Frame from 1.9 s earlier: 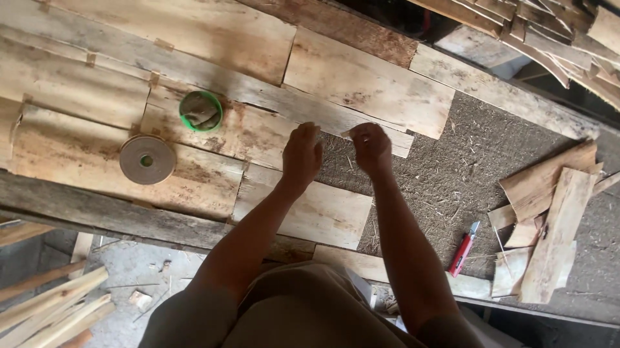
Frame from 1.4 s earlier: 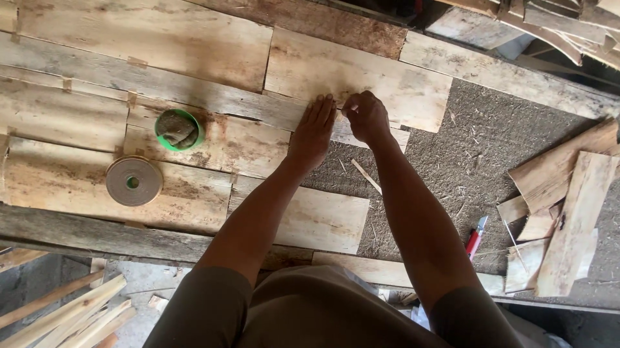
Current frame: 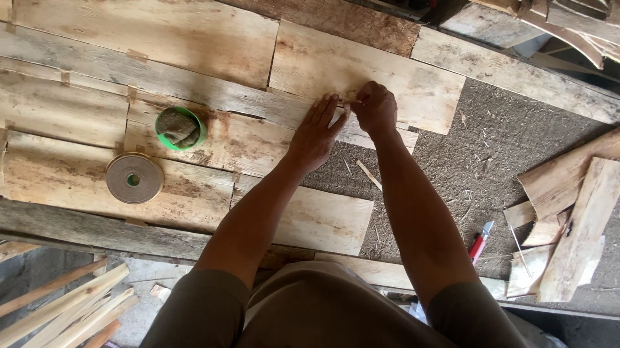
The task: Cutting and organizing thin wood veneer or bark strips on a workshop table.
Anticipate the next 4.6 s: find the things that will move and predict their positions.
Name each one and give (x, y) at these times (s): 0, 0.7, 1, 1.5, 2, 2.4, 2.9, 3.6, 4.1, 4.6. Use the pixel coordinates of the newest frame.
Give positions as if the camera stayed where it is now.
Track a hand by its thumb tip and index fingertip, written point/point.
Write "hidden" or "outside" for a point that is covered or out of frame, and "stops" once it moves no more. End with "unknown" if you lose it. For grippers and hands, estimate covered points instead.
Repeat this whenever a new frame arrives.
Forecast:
small piece of brown paper tape: (349, 104) (348, 102) (348, 106) (346, 106) (345, 106) (342, 108) (328, 96) stops
left hand: (329, 132)/(348, 104) (332, 134)/(346, 108) (334, 132)/(337, 102) (332, 135)/(335, 102) (332, 133)/(335, 101) (332, 135)/(335, 103) (328, 132)/(332, 101) (324, 133)/(339, 98) (291, 260)/(281, 235) (262, 289)/(225, 272)
right hand: (346, 105)/(359, 99) (353, 96)/(360, 97) (348, 110)/(360, 101) (352, 106)/(360, 98) (346, 105)/(360, 101) (344, 111)/(359, 98) (347, 125)/(358, 104) (392, 251)/(395, 248) (407, 222)/(407, 219) (430, 215)/(432, 210)

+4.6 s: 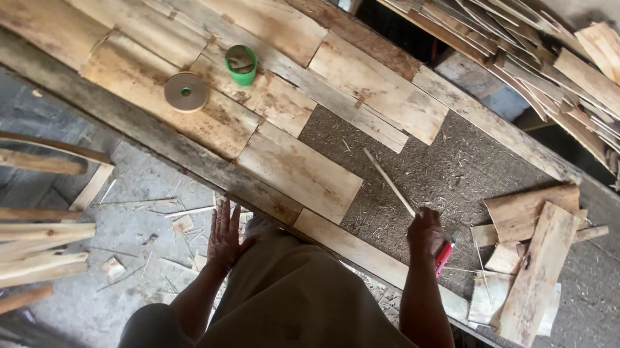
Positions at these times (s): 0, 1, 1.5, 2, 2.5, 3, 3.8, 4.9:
roll of brown paper tape: (185, 92) (185, 92) (185, 92) (171, 73) (192, 83) (264, 143) (272, 144) (265, 141)
red utility knife: (445, 255) (441, 243) (426, 226) (383, 207) (372, 205) (351, 185) (333, 184) (332, 185)
left hand: (258, 235)/(235, 203) (212, 179)/(213, 181) (176, 103)/(170, 111) (194, 95)/(174, 61) (205, 106)/(185, 67) (250, 159)/(273, 138) (285, 133)/(282, 128) (232, 134)/(233, 136)
right hand: (415, 215)/(417, 213) (433, 243)/(447, 249) (421, 226)/(428, 230) (378, 208)/(388, 209) (372, 205)/(379, 203) (354, 190)/(350, 183) (335, 186)/(332, 182) (335, 188)/(332, 182)

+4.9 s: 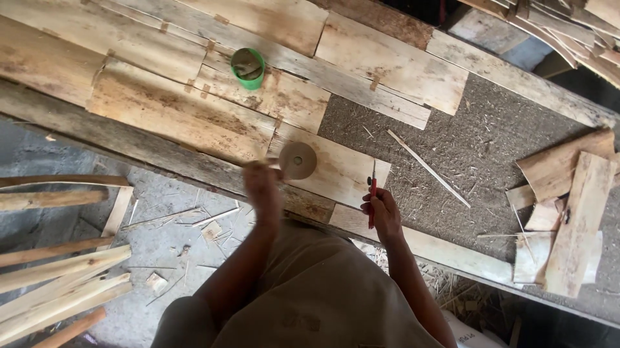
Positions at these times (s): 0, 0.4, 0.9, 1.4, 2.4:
red utility knife: (372, 195) (393, 194) (405, 203) (400, 192) (393, 188)
left hand: (266, 163)/(268, 164) (381, 145)/(381, 147) (192, 70)/(198, 67) (97, 116)/(78, 94) (218, 146)/(209, 149)
right hand: (375, 198)/(370, 192) (395, 196)/(389, 190) (408, 207)/(402, 197) (403, 199)/(397, 187) (396, 195)/(390, 185)

